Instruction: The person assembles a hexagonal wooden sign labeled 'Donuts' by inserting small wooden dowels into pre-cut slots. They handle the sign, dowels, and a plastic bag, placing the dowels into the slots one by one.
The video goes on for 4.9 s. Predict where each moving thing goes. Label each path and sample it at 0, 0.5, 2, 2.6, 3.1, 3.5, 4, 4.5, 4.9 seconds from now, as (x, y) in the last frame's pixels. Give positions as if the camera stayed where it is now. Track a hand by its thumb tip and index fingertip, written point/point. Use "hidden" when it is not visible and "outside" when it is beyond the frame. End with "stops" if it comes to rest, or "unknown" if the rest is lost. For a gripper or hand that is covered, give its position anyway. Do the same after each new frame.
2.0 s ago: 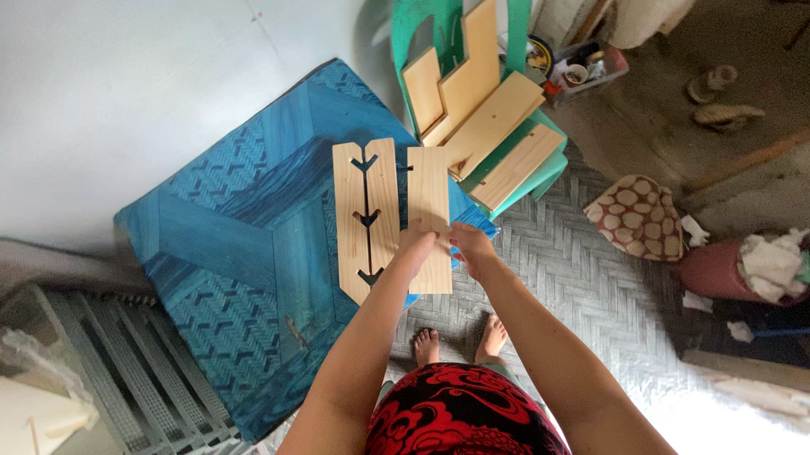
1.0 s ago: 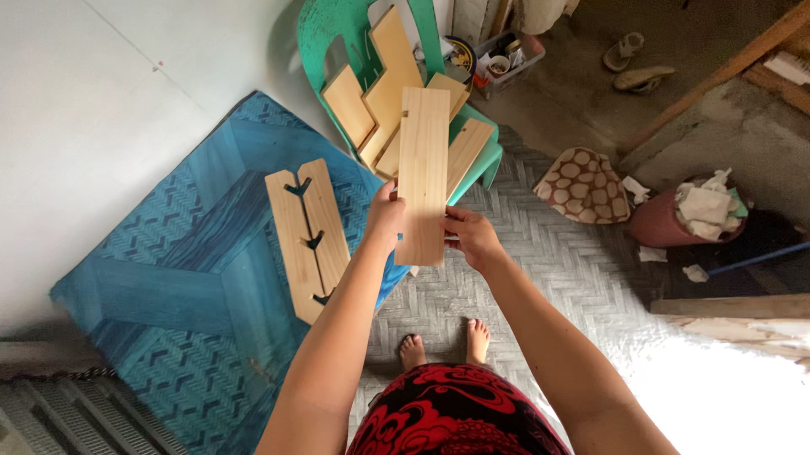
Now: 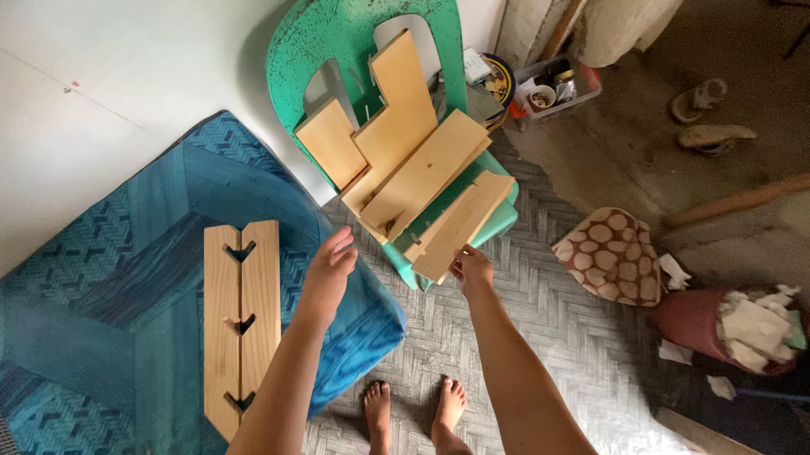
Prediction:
rectangular wooden plank: (463, 226) (463, 222) (486, 214) stops
notched wooden side board: (261, 316) (261, 316) (261, 316) (268, 343) (283, 342) (337, 325) (421, 274) (467, 214) (456, 205)
notched wooden side board: (221, 329) (221, 329) (232, 329) (236, 338) (228, 328) stops
left hand: (352, 252)/(348, 231) (339, 258)/(337, 238) (255, 353)/(259, 329) (248, 367)/(254, 340) (293, 346)/(282, 319) (350, 331)/(359, 315) (405, 289)/(410, 276) (383, 260)/(384, 247) (351, 268)/(353, 257)
right hand: (456, 249)/(454, 246) (453, 252)/(457, 245) (330, 329)/(335, 313) (299, 369)/(308, 347) (313, 385)/(314, 356) (357, 373)/(359, 342) (426, 318)/(427, 292) (455, 246)/(463, 235) (438, 231)/(440, 229)

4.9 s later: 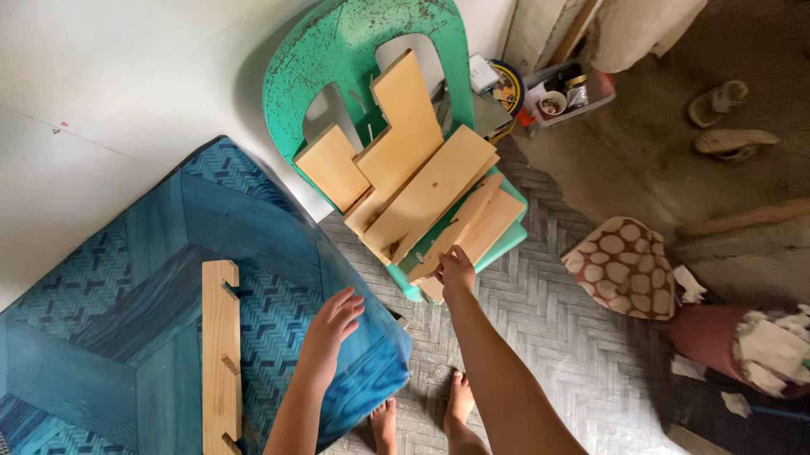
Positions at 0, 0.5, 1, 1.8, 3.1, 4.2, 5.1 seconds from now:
notched wooden side board: (220, 364) (220, 364) (220, 364) (220, 364) (277, 346) (381, 319) (475, 237)
left hand: (349, 304)/(353, 288) (336, 310)/(341, 298) (326, 316)/(332, 301) (241, 369)/(252, 341) (275, 382)/(273, 366) (358, 358)/(368, 331) (369, 278)/(373, 261)
right hand: (440, 252)/(442, 250) (426, 249)/(445, 241) (435, 250)/(449, 241) (370, 284)/(377, 269) (334, 413)/(340, 393) (375, 401)/(387, 365) (465, 263)/(473, 256)

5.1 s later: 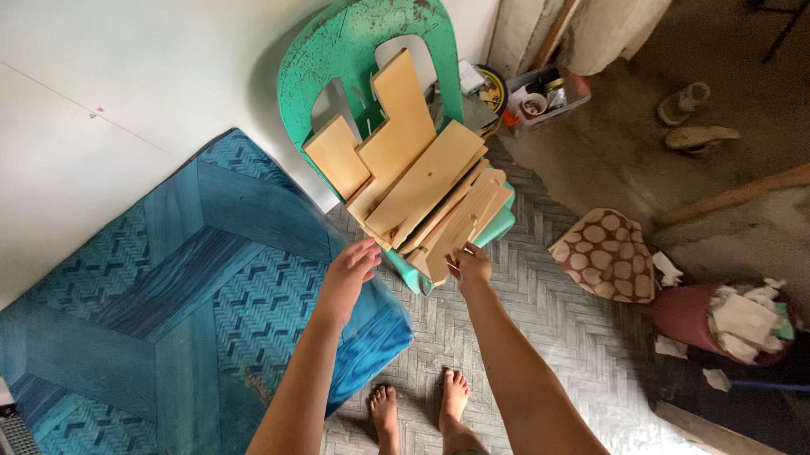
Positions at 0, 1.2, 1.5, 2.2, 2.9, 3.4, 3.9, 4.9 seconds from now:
notched wooden side board: (463, 225) (449, 210) stops
left hand: (369, 253)/(373, 241) (343, 267)/(347, 252) (332, 280)/(329, 261) outside/(109, 438) outside outside outside outside
right hand: (455, 249)/(462, 243) (439, 241)/(443, 232) (420, 247)/(423, 228) (222, 389)/(228, 337) outside outside outside outside

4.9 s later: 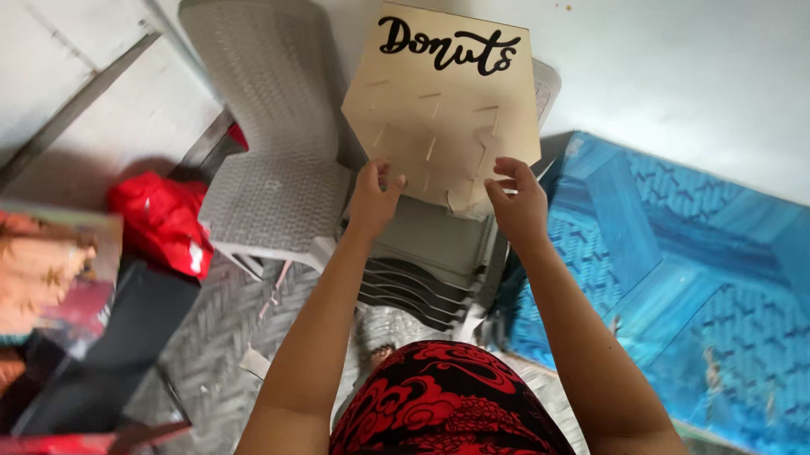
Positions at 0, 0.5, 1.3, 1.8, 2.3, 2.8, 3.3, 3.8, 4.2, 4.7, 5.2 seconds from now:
hexagonal wooden Donuts sign: (440, 107) (440, 107) (461, 93) (459, 93) (456, 67) (482, 22) (609, 9) (793, 126) outside outside outside
left hand: (401, 178)/(386, 162) (423, 198)/(418, 201) (428, 201)/(417, 192) (423, 195)/(417, 192) (417, 185)/(411, 185) (432, 154)/(423, 153) (498, 145)/(490, 141) (599, 204)/(594, 198) (662, 247)/(655, 239) (691, 280)/(685, 271) (687, 266)/(683, 260)
right hand: (489, 182)/(498, 163) (464, 213)/(473, 215) (463, 207)/(479, 203) (461, 204)/(471, 200) (463, 198)/(470, 193) (484, 168)/(490, 163) (555, 176)/(563, 175) (657, 258)/(668, 258) (728, 309)/(735, 308) (762, 340)/(775, 340) (749, 316)/(755, 316)

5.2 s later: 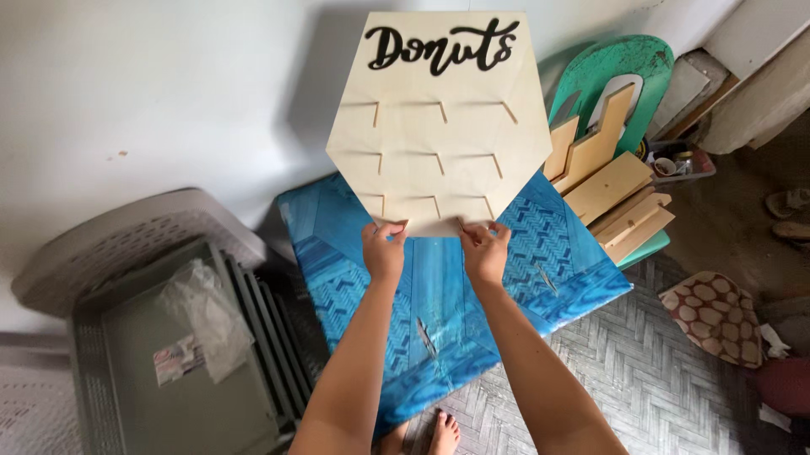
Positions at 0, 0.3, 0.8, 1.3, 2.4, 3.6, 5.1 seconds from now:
hexagonal wooden Donuts sign: (439, 124) (436, 133) (447, 166) (452, 186) (452, 193) (455, 181) (457, 181)
small wooden dowel: (376, 114) (376, 114) (376, 114) (376, 114) (376, 114) (399, 196) (394, 197)
left hand: (406, 232)/(399, 231) (405, 230)/(399, 228) (410, 243)/(404, 239) (412, 252)/(406, 246) (376, 263)/(371, 260) (387, 163)/(379, 136) (376, 165)/(373, 160)
right hand: (463, 235)/(466, 230) (458, 230)/(462, 227) (457, 242)/(462, 236) (460, 252)/(465, 244) (471, 280)/(474, 277) (392, 227)/(407, 231) (395, 207)/(386, 216)

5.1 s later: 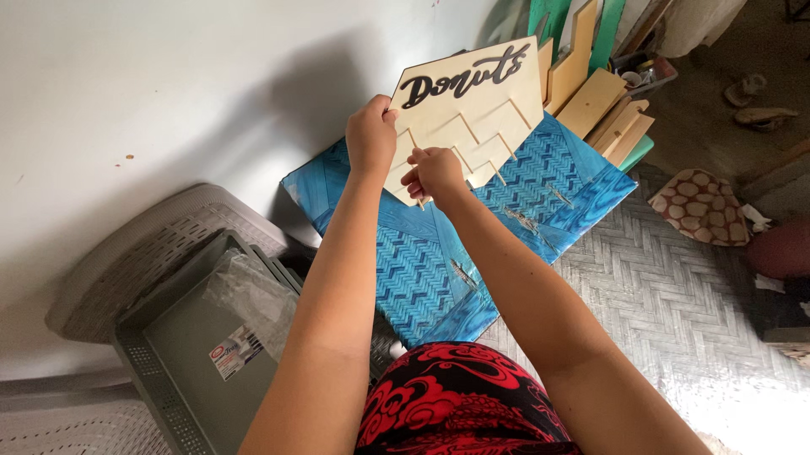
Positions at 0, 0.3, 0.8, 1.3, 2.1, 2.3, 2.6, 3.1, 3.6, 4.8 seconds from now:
small wooden dowel: (413, 142) (409, 143) (499, 141) (549, 172) (499, 216) stops
small wooden dowel: (470, 129) (470, 129) (470, 129) (470, 129) (470, 129) (470, 129) (470, 129) (467, 123) (468, 122) (504, 207)
right hand: (418, 149)/(409, 162) (411, 156)/(408, 163) (494, 149)/(500, 147) (546, 185)/(549, 185) (501, 220)/(508, 218) (530, 185)/(528, 188) (507, 146)/(510, 145) (464, 132)/(476, 129) (471, 131)/(480, 140) (510, 219)/(511, 216)

